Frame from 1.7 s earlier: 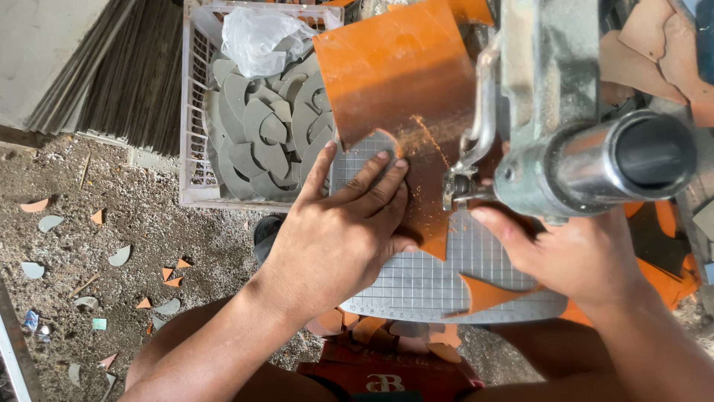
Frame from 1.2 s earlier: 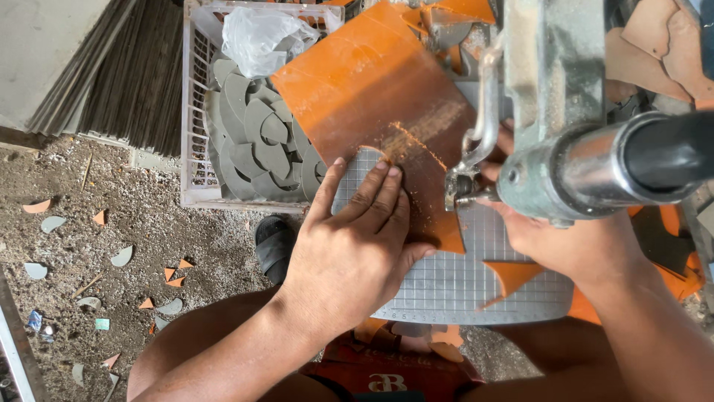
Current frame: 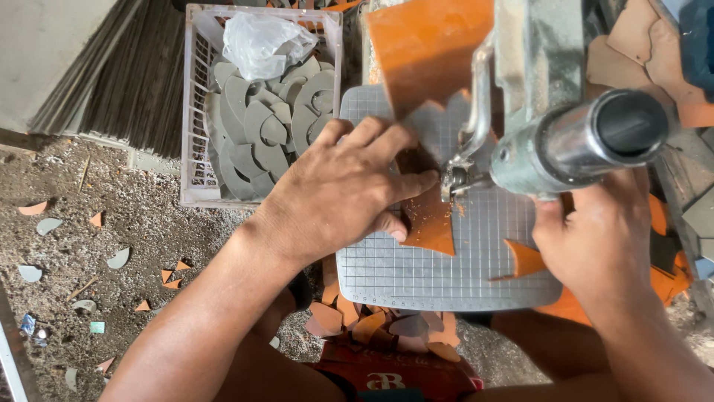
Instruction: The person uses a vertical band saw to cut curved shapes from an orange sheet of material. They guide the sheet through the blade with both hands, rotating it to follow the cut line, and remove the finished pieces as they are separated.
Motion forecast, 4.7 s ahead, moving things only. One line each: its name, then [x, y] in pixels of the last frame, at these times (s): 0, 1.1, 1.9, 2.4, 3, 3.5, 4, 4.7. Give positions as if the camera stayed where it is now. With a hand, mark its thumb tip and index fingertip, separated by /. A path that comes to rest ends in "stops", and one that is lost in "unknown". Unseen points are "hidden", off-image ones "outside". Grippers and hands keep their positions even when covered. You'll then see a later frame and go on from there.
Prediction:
large orange sheet: [430, 67] [453, 103] [457, 105] [458, 95] [505, 220] [513, 221] [510, 223] [502, 216]
left hand: [388, 223]/[418, 187] [399, 202]/[419, 182] [403, 213]/[416, 181] [410, 217]/[410, 177] [418, 219]/[402, 186] [440, 234]/[402, 217] [427, 235]/[406, 205] [435, 224]/[406, 208]
right hand: [547, 195]/[551, 166] [498, 287]/[501, 255] [479, 269]/[492, 250] [483, 251]/[499, 235] [491, 255]/[506, 242] [476, 287]/[491, 270] [474, 271]/[489, 261] [478, 250]/[492, 243]

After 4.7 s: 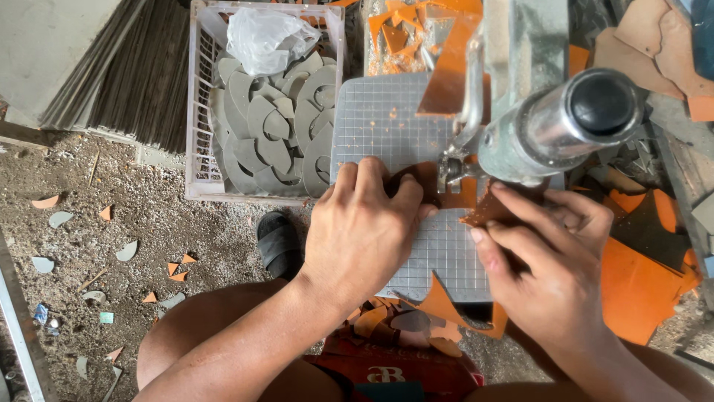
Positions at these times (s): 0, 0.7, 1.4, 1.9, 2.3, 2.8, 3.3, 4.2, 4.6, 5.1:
large orange sheet: [499, 203] [493, 194] [508, 191] [533, 175] [527, 203] [518, 214] [501, 221] [492, 207] [479, 204] [480, 205]
curved orange cut piece: [415, 181] [417, 166] [417, 144] [382, 259] hidden hidden hidden hidden hidden hidden
small pointed orange offcut: hidden hidden hidden [469, 181] [464, 208] [394, 224] [274, 191] [368, 264] [372, 267] [377, 266]
left hand: [432, 211]/[403, 195] [429, 194]/[405, 178] [423, 169]/[398, 146] [376, 291]/[351, 243] [427, 264]/[447, 240] [392, 252]/[394, 250] [264, 208]/[264, 203] [470, 310]/[449, 264] [476, 306]/[455, 254] [478, 296]/[458, 256]
right hand: [475, 237]/[489, 231] [476, 219]/[488, 214] [479, 181]/[484, 172] [487, 273]/[498, 258] [467, 319]/[479, 303] [520, 253]/[543, 158] [528, 280]/[537, 206] [503, 258]/[484, 133] [504, 230]/[496, 115] [510, 215]/[505, 104]

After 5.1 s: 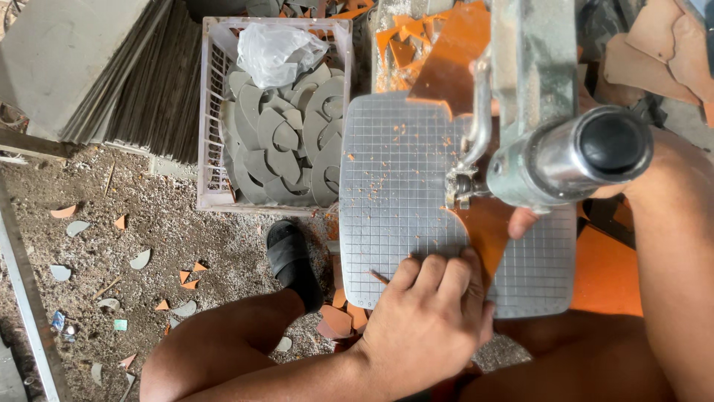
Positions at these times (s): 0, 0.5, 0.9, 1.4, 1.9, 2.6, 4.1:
large orange sheet: [486, 218] [487, 217] [486, 212] [495, 211] [504, 215] [515, 217] [498, 284]
small pointed orange offcut: [384, 278] [376, 262] [372, 244] [358, 212] [364, 190] [377, 168] hidden
left hand: [485, 311]/[464, 270] [474, 303]/[458, 266] [457, 295]/[452, 264] [432, 289]/[440, 246] [405, 268]/[417, 241] [420, 252]/[420, 225] [436, 259]/[421, 210]
right hand: [517, 227]/[511, 114] [512, 220]/[508, 112] [512, 236]/[495, 133] [500, 248]/[516, 117] [481, 257]/[509, 161] [465, 243]/[584, 125] outside/[503, 316]

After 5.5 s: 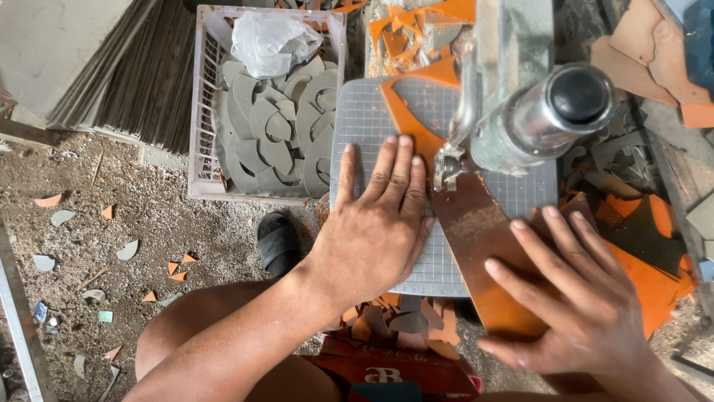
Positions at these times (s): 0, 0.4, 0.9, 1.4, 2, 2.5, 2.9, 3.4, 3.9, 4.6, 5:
large orange sheet: [482, 240] [480, 234] [475, 227] [475, 220] [464, 224] [459, 231] [460, 229] [438, 227] [435, 249] [413, 215] [397, 199]
left hand: [428, 219]/[415, 161] [422, 202]/[417, 147] [423, 181]/[424, 131] [416, 163]/[433, 121] [424, 150]/[444, 103] [427, 327]/[416, 270] [406, 299]/[414, 254] [377, 269]/[388, 240] [360, 254]/[374, 226] [437, 303]/[410, 242] [376, 268]/[379, 220]
right hand: [479, 343]/[493, 265] [468, 328]/[485, 256] [463, 302]/[474, 247] [441, 296]/[461, 236] [410, 292]/[447, 225] [457, 324]/[454, 258] [439, 311]/[449, 246] [393, 321]/[425, 238] [507, 193]/[506, 183] [477, 211]/[485, 180] [481, 236]/[488, 201]

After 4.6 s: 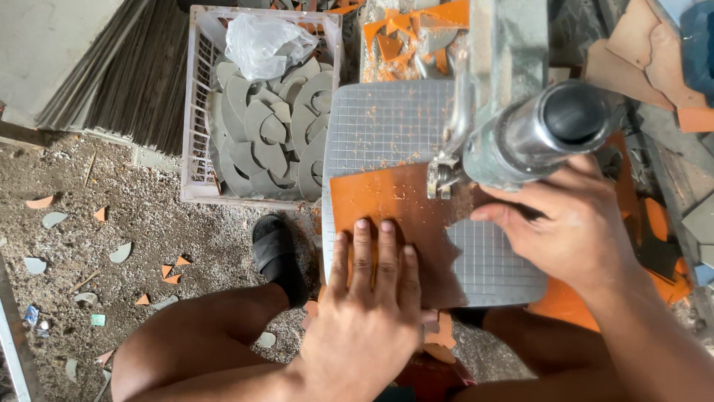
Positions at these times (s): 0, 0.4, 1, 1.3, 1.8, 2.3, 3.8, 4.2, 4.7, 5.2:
large orange sheet: [407, 221] [391, 205] [390, 182] [381, 175] [383, 167] [385, 159] [353, 226] [363, 237] [391, 276] [389, 262]
orange-brown cut piece: hidden hidden [485, 196] [480, 193] [489, 189] [488, 189] [467, 371] hidden hidden hidden
left hand: [432, 311]/[404, 248] [370, 275]/[373, 227] [366, 255]/[373, 206] [367, 250]/[373, 201] [366, 248]/[376, 191] [364, 239]/[376, 190] [339, 278]/[338, 224] [341, 292]/[328, 194] [332, 338]/[347, 303] [323, 308]/[352, 238]
right hand: [473, 216]/[481, 185] [477, 242]/[483, 206] [474, 223]/[481, 196] [473, 212]/[480, 185] [472, 206]/[480, 181] [477, 203]/[485, 179] [492, 370]/[523, 378] [486, 354]/[477, 322] [436, 323]/[433, 271] [475, 272]/[465, 245]

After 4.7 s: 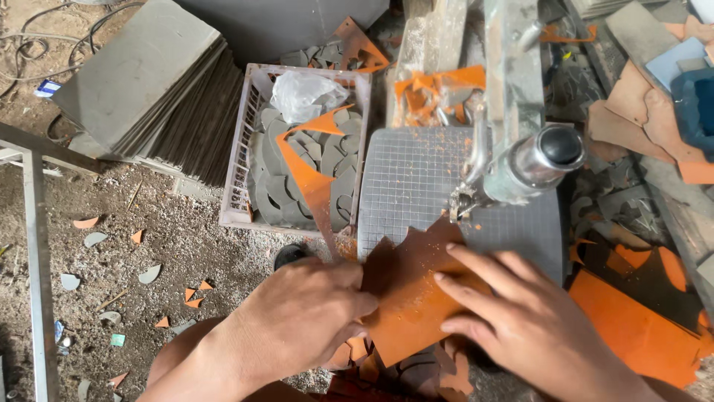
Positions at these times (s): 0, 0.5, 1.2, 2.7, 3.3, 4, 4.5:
large orange sheet: [411, 285] [410, 272] [400, 219] [391, 198] [393, 206] [397, 215] [402, 223]
left hand: [355, 336]/[370, 307] [349, 307]/[378, 248] [353, 301]/[406, 223] [334, 260]/[371, 201] [358, 284]/[364, 210] [378, 301]/[396, 238] [399, 315]/[407, 247]
right hand: [449, 333]/[448, 284] [487, 289]/[477, 263] [460, 249]/[459, 233] [465, 234]/[466, 223] [467, 245]/[473, 226] [494, 254]/[498, 237] [496, 255]/[499, 239]

